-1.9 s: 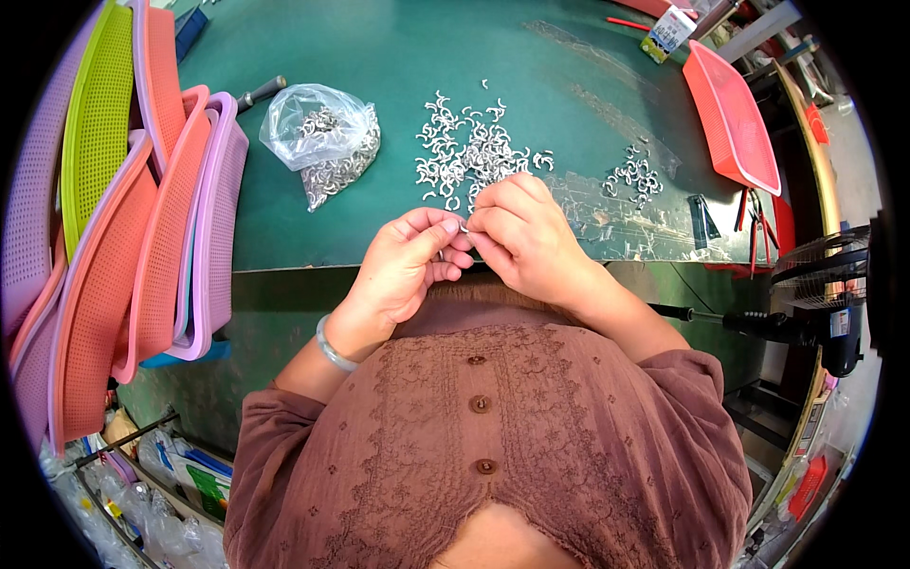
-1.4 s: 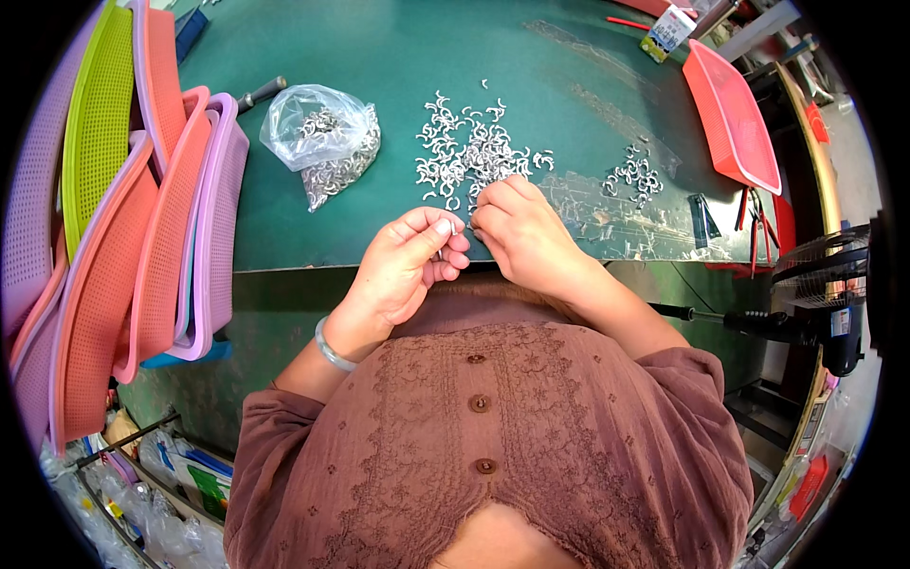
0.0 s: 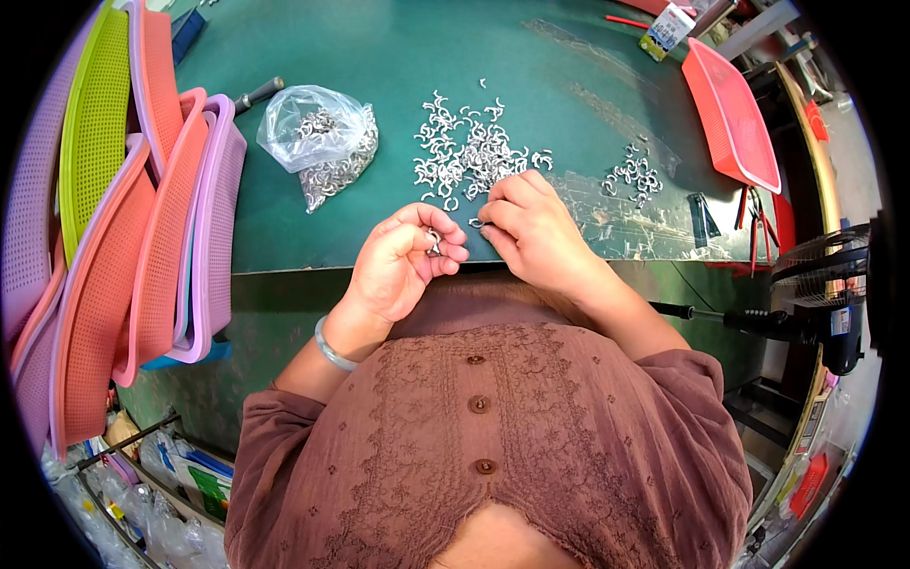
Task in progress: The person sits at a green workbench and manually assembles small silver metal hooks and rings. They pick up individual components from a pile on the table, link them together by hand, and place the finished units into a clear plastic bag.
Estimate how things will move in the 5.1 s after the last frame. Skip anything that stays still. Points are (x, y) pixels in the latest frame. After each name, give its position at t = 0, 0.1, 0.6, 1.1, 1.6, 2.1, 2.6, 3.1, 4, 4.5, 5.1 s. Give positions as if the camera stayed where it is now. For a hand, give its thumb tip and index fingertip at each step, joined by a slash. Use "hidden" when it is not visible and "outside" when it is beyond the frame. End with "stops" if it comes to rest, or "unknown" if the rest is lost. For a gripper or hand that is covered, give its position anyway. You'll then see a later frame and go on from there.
handful of small silver metal hooks: (432, 246) (433, 246) (434, 250) (441, 262) (438, 257) (436, 250) (445, 255) (443, 251) (434, 245) (430, 245) (436, 255)
left hand: (428, 229)/(444, 224) (429, 228)/(444, 224) (439, 225)/(450, 226) (452, 227)/(463, 235) (445, 222)/(449, 235) (436, 223)/(436, 229) (455, 219)/(459, 226) (446, 218)/(453, 223) (436, 221)/(442, 219) (434, 218)/(438, 218) (449, 222)/(453, 221)
right hand: (489, 229)/(485, 220) (487, 230)/(485, 221) (485, 230)/(484, 220) (477, 241)/(482, 234) (479, 226)/(479, 217) (481, 220)/(480, 214) (477, 219)/(473, 207) (494, 214)/(482, 206) (488, 219)/(479, 211) (483, 237)/(482, 231) (480, 228)/(480, 222)

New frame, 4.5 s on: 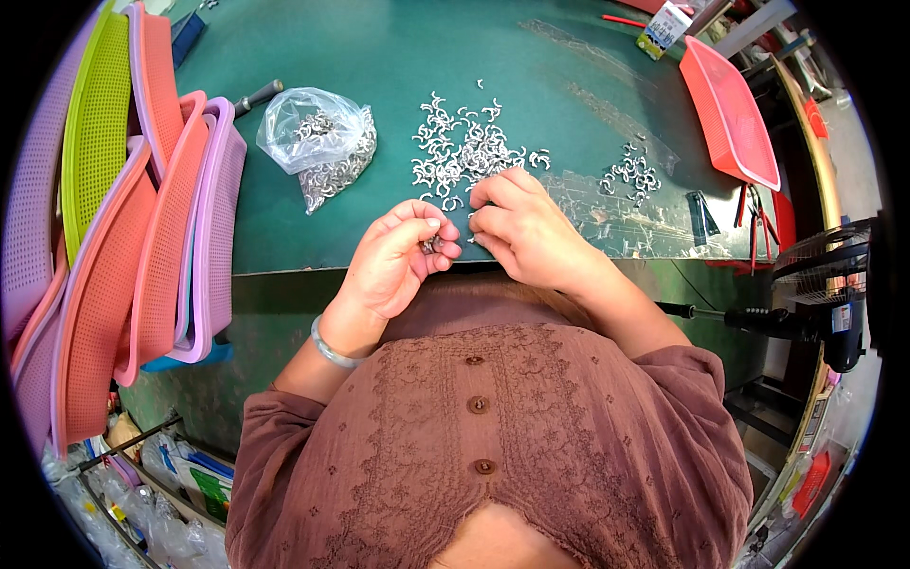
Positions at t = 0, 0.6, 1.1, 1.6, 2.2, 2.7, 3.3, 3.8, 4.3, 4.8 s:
left hand: (432, 218)/(437, 219) (447, 222)/(452, 221) (452, 215)/(458, 223) (442, 214)/(448, 222) (431, 223)/(434, 224) (443, 215)/(453, 231) (435, 207)/(441, 228) (449, 213)/(448, 231) (447, 210)/(452, 235) (447, 219)/(445, 237)
right hand: (482, 236)/(481, 231) (478, 227)/(479, 221) (474, 228)/(474, 219) (485, 227)/(480, 214) (486, 219)/(482, 213) (474, 216)/(464, 203) (480, 229)/(475, 215) (469, 227)/(469, 218) (470, 228)/(469, 217) (478, 218)/(474, 208)

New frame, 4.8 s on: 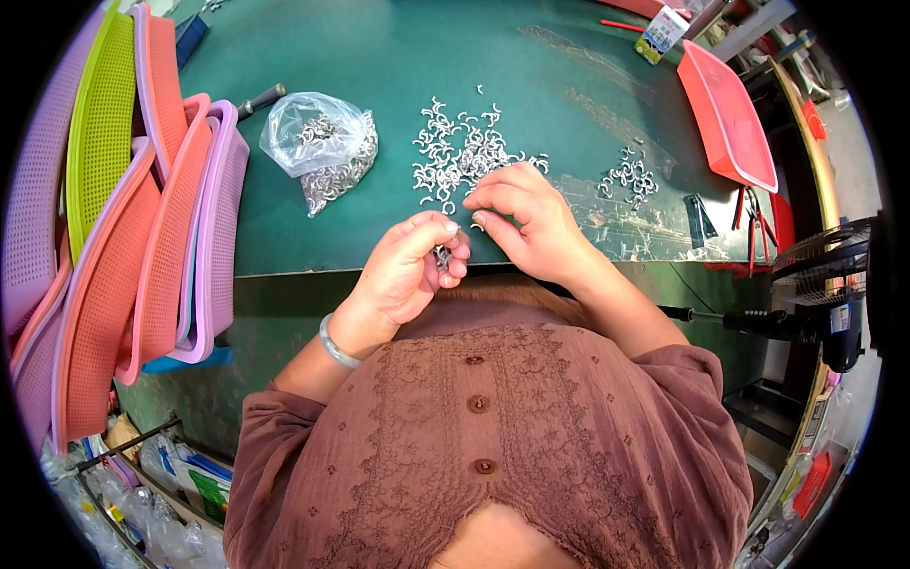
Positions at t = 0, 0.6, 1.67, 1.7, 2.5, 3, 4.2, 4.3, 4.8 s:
left hand: (447, 223)/(445, 240) (444, 223)/(450, 221) (441, 219)/(450, 224) (440, 219)/(450, 224) (422, 222)/(437, 222) (443, 225)/(455, 241) (436, 227)/(438, 230) (444, 225)/(450, 232) (445, 224)/(453, 231)
right hand: (478, 221)/(474, 212) (483, 229)/(482, 220) (467, 232)/(463, 222) (468, 228)/(462, 216) (475, 233)/(479, 227) (467, 236)/(461, 228) (475, 228)/(473, 223) (470, 226)/(469, 222) (485, 225)/(476, 217)

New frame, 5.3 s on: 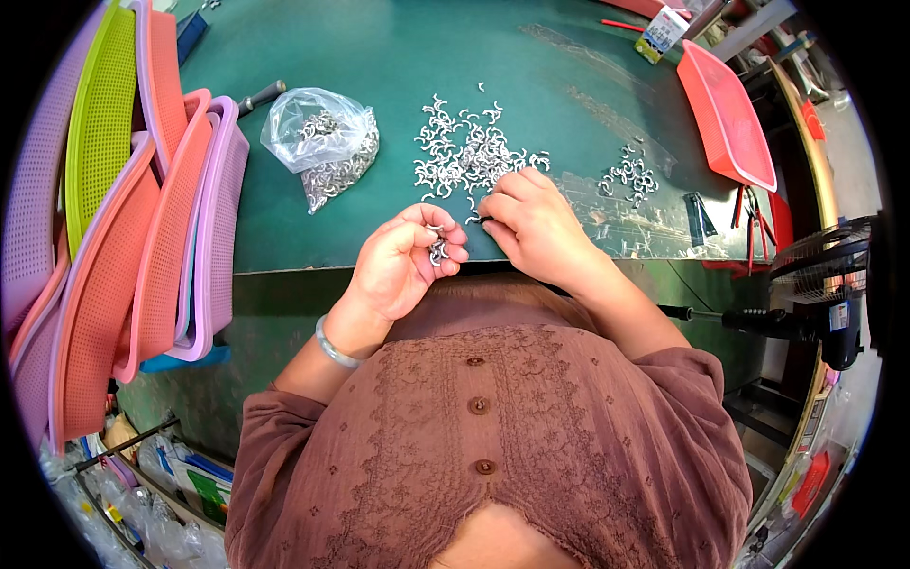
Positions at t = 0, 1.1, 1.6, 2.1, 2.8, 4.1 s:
left hand: (430, 231)/(444, 221) (459, 217)/(461, 222) (454, 215)/(459, 224) (458, 222)/(459, 223) (434, 211)/(448, 224) (433, 215)/(447, 213)
right hand: (490, 223)/(487, 215) (476, 227)/(468, 199) (476, 226)/(471, 183) (482, 228)/(475, 202) (483, 231)/(481, 222) (473, 223)/(473, 218)

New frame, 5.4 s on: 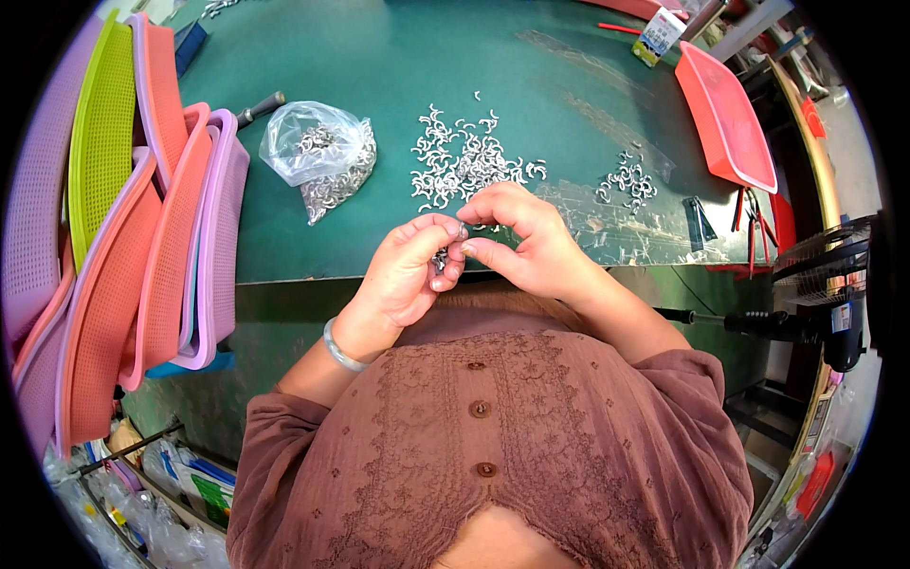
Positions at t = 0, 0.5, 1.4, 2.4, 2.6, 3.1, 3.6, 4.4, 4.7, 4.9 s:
handful of small silver metal hooks: (439, 259) (439, 260) (441, 266) (471, 241) (467, 235) (423, 244) (428, 253) (436, 259) (437, 259) (439, 251)
small curved silver hook: (462, 232) (466, 231) (473, 224) (510, 208) (569, 178) hidden hidden hidden hidden hidden
left hand: (452, 222)/(456, 233) (451, 223)/(457, 233) (459, 226)/(467, 233) (488, 206)/(496, 218) (479, 202)/(492, 215) (431, 210)/(447, 212) (431, 219)/(446, 221) (444, 224)/(459, 228) (445, 226)/(461, 229) (431, 214)/(462, 221)
right hand: (468, 241)/(465, 220) (473, 240)/(465, 227) (479, 226)/(465, 222) (522, 210)/(513, 208) (574, 189)/(567, 186) (629, 182)/(634, 173) (502, 238)/(506, 232) (500, 233)/(506, 229) stops

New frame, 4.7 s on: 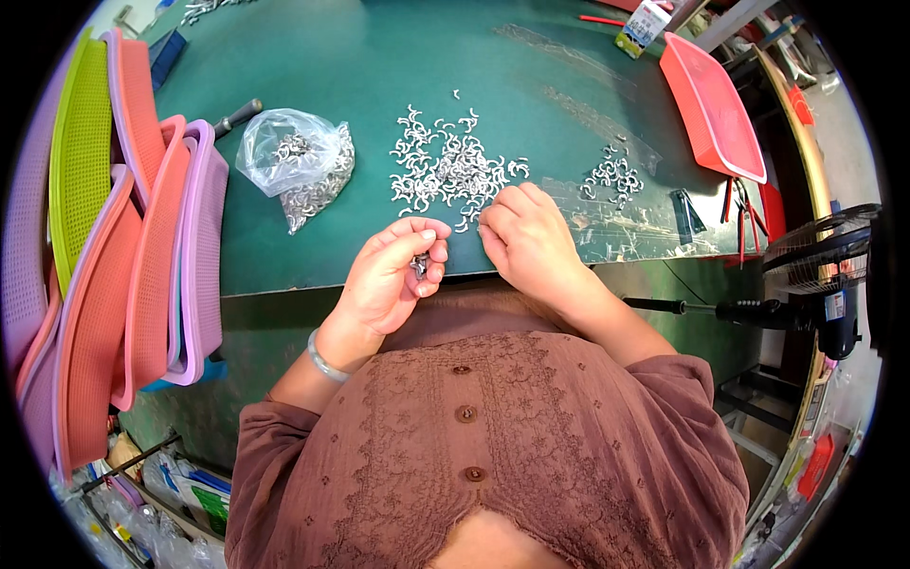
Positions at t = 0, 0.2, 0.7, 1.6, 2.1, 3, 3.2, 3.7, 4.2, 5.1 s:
left hand: (426, 230)/(443, 232) (411, 217)/(444, 223) (390, 206)/(445, 209) (397, 210)/(443, 216) (435, 230)/(446, 248) (427, 221)/(434, 236) (428, 222)/(437, 237) (424, 221)/(431, 241) (411, 226)/(405, 248) (444, 225)/(446, 229)
right hand: (484, 233)/(488, 227) (483, 231)/(487, 225) (480, 231)/(487, 227) (478, 224)/(481, 219) (459, 237)/(455, 224) (469, 234)/(464, 225) (461, 235)/(453, 224) (480, 230)/(476, 223) (472, 236)/(470, 229) (466, 226)/(466, 224)

